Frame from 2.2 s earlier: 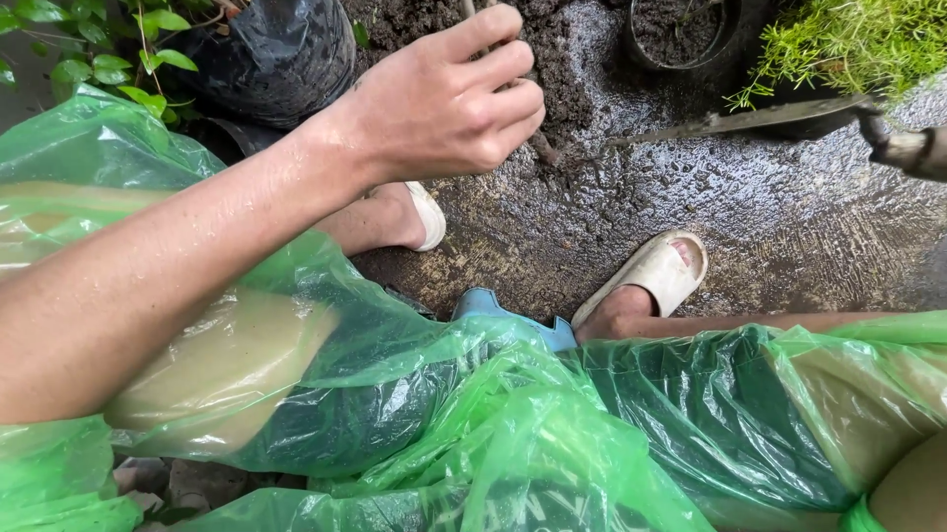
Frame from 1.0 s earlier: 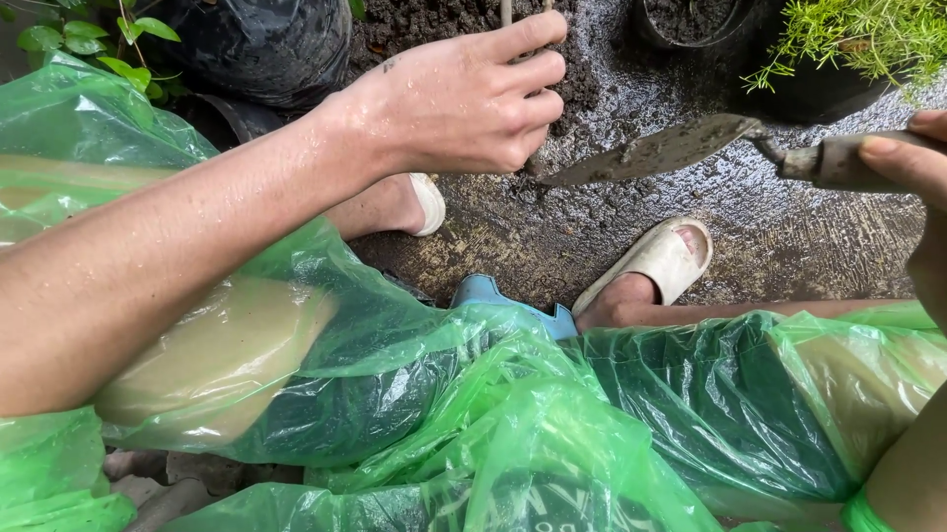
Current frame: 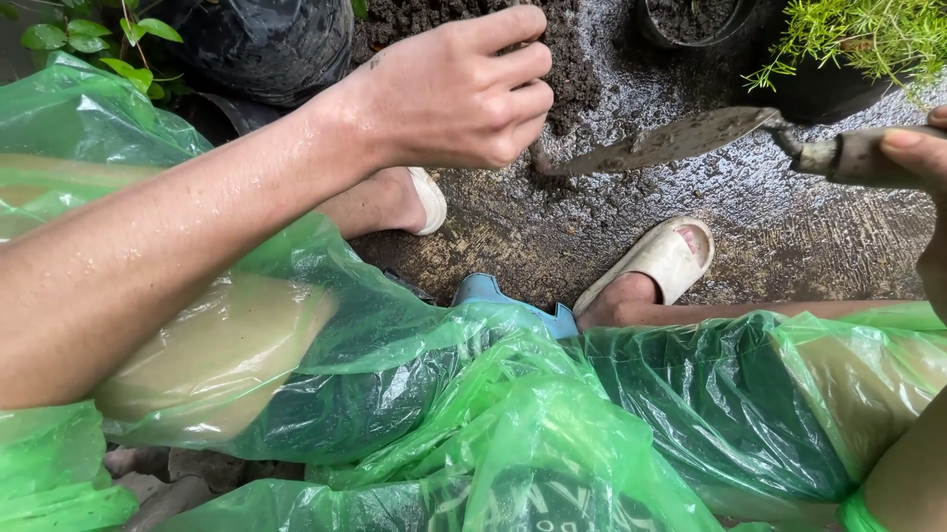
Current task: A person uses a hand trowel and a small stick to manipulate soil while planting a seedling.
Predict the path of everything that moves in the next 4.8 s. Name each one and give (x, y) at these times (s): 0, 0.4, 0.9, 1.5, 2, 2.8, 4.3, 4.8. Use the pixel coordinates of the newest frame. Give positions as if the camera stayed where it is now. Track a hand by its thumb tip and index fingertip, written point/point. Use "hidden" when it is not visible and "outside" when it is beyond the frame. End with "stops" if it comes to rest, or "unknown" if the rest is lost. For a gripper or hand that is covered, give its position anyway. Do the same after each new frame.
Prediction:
muddy metal hand trowel: (719, 127) (712, 121) (722, 120) (708, 116) (764, 128) (734, 100) hidden hidden
seedling with woody stem and yellow-green leaves: (518, 44) (520, 22) (519, 17) (501, 18) (481, 9) (456, 16) outside outside
left hand: (515, 89)/(492, 110) (519, 87)/(490, 108) (521, 86)/(487, 107) (517, 84)/(484, 104) (514, 66)/(489, 87) (484, 42)/(465, 65) (515, 15)/(480, 18) (522, 7)/(479, 19)
right hand: (907, 176)/(893, 145) (885, 169)/(875, 142) (909, 168)/(886, 140) (873, 166)/(866, 132) (919, 165)/(905, 128) (908, 147)/(888, 122) unknown

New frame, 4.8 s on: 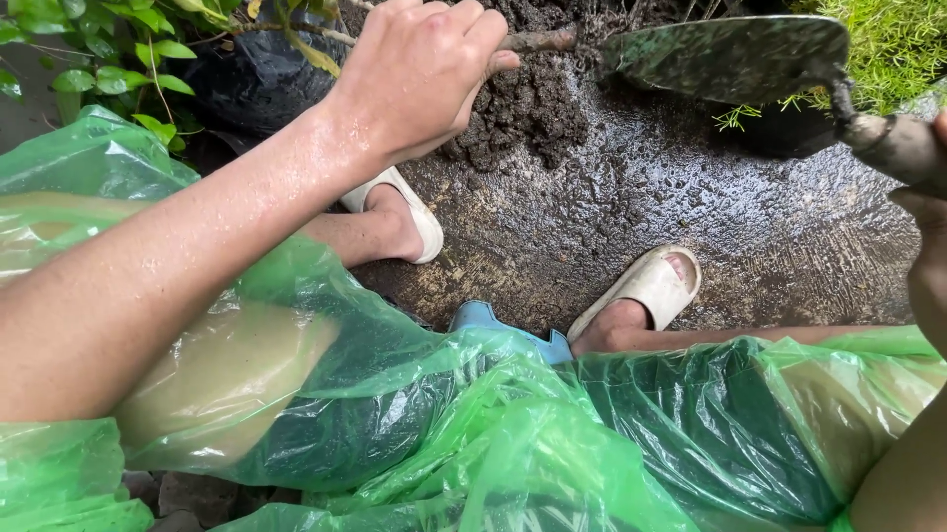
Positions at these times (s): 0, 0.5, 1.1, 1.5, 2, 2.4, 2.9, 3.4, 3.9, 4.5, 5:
muddy metal hand trowel: hidden (765, 92) (723, 122) (764, 108) (740, 129) (742, 130) (746, 110) (718, 122) (691, 136) (660, 177) (687, 150)
seedling with woody stem and yellow-green leaves: (392, 35) (403, 58) (396, 46) (398, 44) (405, 49) (410, 63) (413, 122) (410, 127) (405, 122) (401, 117) (401, 115)
left hand: (510, 48)/(472, 59) (498, 86)/(472, 93) (471, 66)/(460, 76) (468, 61)/(452, 75) (469, 67)/(451, 82) (445, 75)/(452, 94) (479, 93)/(456, 133) (495, 95)/(454, 140) (483, 97)/(453, 132) (471, 94)/(449, 129) (447, 105)/(450, 127)

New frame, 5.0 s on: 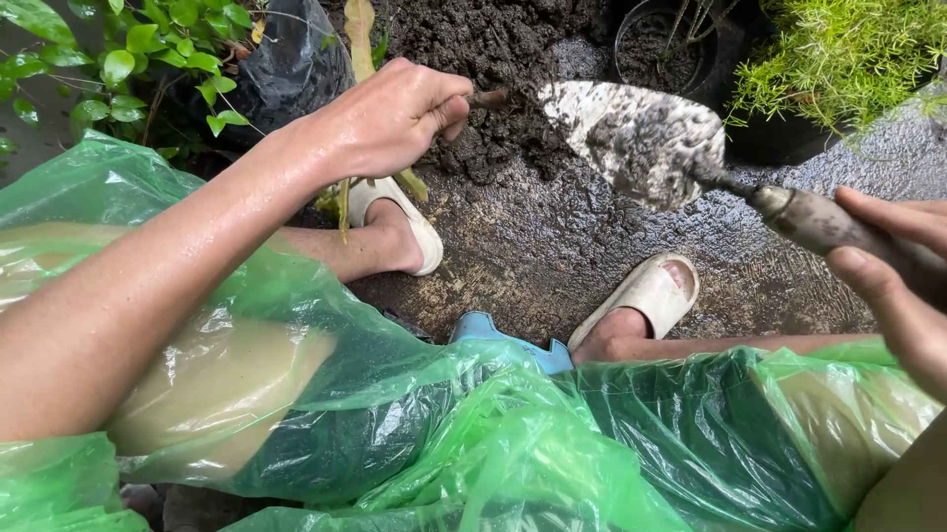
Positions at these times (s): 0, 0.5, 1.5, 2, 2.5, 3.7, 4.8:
muddy metal hand trowel: (681, 155) (688, 142) hidden hidden (735, 169) (707, 192) hidden
seedling with woody stem and yellow-green leaves: (397, 130) (391, 130) (403, 99) (399, 104) (402, 103) (400, 96) (393, 82)
left hand: (441, 119)/(444, 140) (450, 119)/(439, 145) (462, 129)/(459, 128) (472, 125)/(465, 131) (466, 129)/(467, 132) (471, 124)/(468, 123) (458, 108)/(469, 111)
right hand: (840, 248)/(852, 193) (816, 271)/(825, 208) unknown

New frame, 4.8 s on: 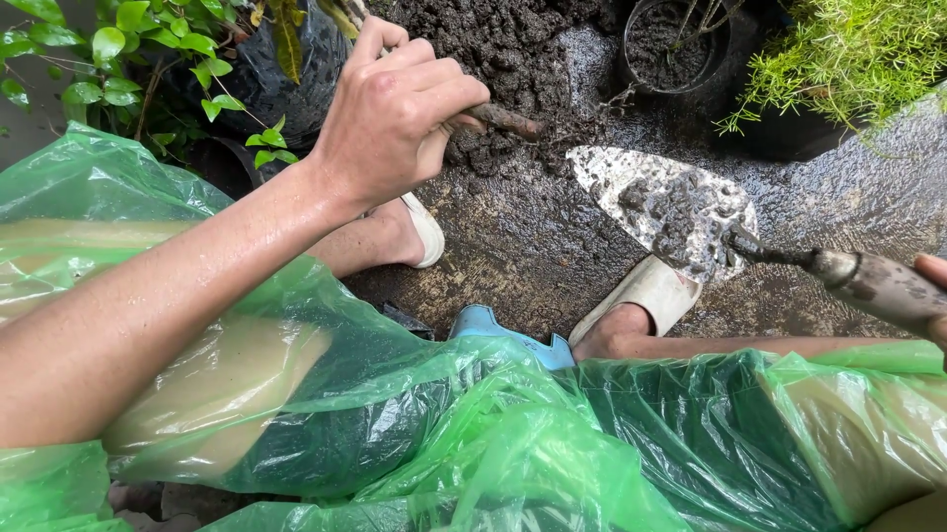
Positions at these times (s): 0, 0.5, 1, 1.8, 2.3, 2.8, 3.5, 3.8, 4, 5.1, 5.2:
muddy metal hand trowel: hidden hidden (676, 245) (632, 211) (631, 182) (686, 185) (667, 198) (661, 192) (653, 200) (660, 166) (647, 146)
seedling with woody stem and yellow-green leaves: (397, 71) (412, 72) (420, 78) (383, 98) (367, 121) (362, 118) (355, 117) (358, 114) (359, 111) stops
left hand: (464, 100)/(476, 103) (455, 110)/(478, 105) (456, 114)/(486, 107) (460, 93)/(456, 89) (466, 119)/(463, 131) (465, 119)/(467, 125) (444, 134)/(460, 131) (453, 134)/(449, 147) (449, 134)/(448, 147) (462, 116)/(446, 122) (457, 119)/(452, 123)

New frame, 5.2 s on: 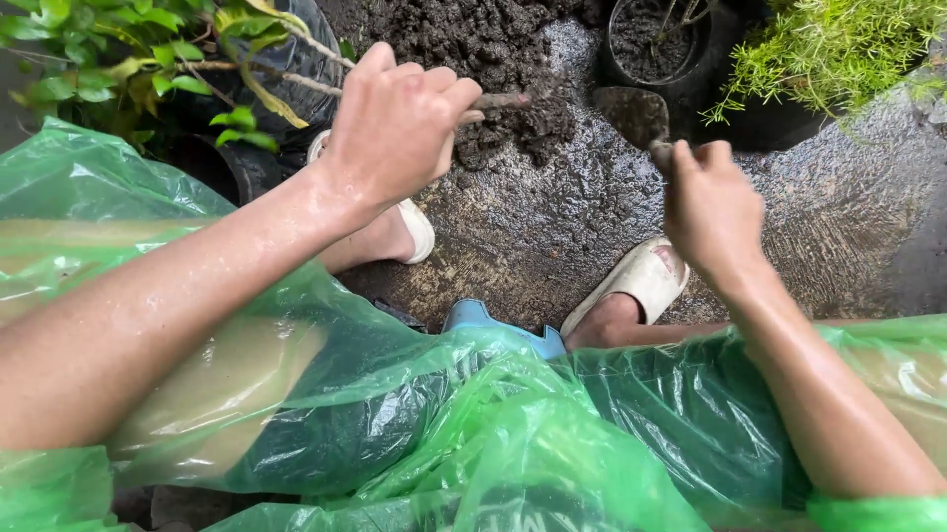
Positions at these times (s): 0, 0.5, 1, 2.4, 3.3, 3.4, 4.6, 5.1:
muddy metal hand trowel: (645, 127) (624, 135) (691, 69) (666, 150) (656, 156) (651, 155) (687, 112) (662, 125)
seedling with woody stem and yellow-green leaves: (348, 86) (346, 81) (389, 100) (410, 117) stops
left hand: (457, 97)/(452, 101) (473, 89)/(459, 90) (469, 76)/(456, 83) (449, 80)/(449, 81) (452, 71)/(447, 80) (457, 70)/(448, 85) (436, 71)/(457, 87) (435, 49)/(453, 78)
right hand: (666, 162)/(677, 159) (654, 184)/(643, 145) (776, 174)/(804, 97) (809, 251)/(819, 177) (820, 241)/(809, 173) (810, 239)/(803, 173) (762, 260)/(790, 197) (763, 261)/(797, 188)

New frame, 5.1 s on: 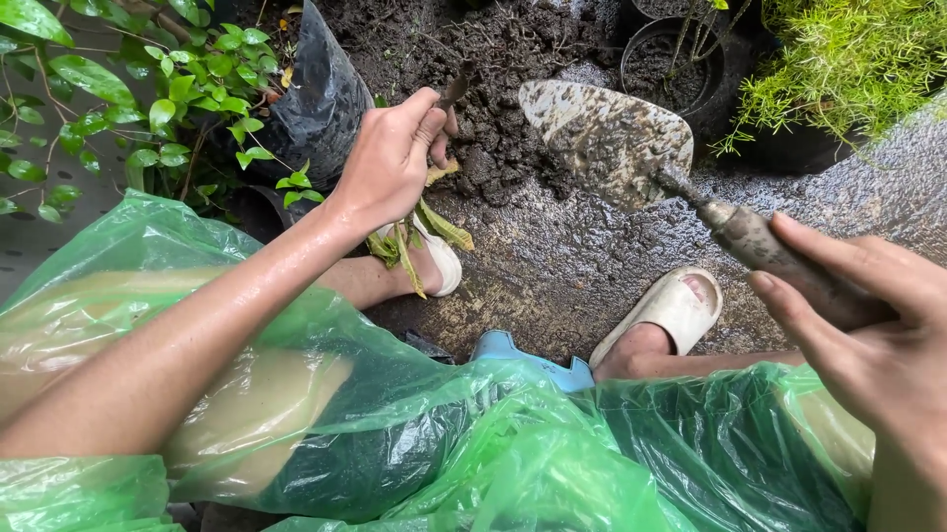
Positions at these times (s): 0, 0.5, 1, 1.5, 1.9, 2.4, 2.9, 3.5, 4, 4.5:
muddy metal hand trowel: (648, 163) (522, 375) (514, 288) (565, 215) (638, 170) (676, 115) (696, 93) (677, 101) (672, 122) (659, 117)
seedling with woody stem and yellow-green leaves: (417, 174) (411, 182) (412, 169) (414, 179) (408, 175) (420, 169) (442, 164) (450, 168) (451, 174) (442, 182)
left hand: (436, 113)/(454, 136) (424, 125)/(439, 139) (417, 121)/(434, 128) (428, 122)/(455, 107) (419, 117)/(440, 115) (432, 97)/(446, 113) (460, 69)/(472, 93) (472, 81)/(485, 104) (469, 119)/(490, 111) (457, 135)/(473, 129)
right hand: (760, 286)/(784, 215) (598, 426)/(543, 420) (568, 341)/(576, 348) (629, 239)/(608, 216) (771, 221)/(751, 174) (875, 180)/(873, 113) (908, 164)/(911, 83) (872, 165)/(876, 96) (854, 200)/(866, 127) (819, 222)/(830, 146)

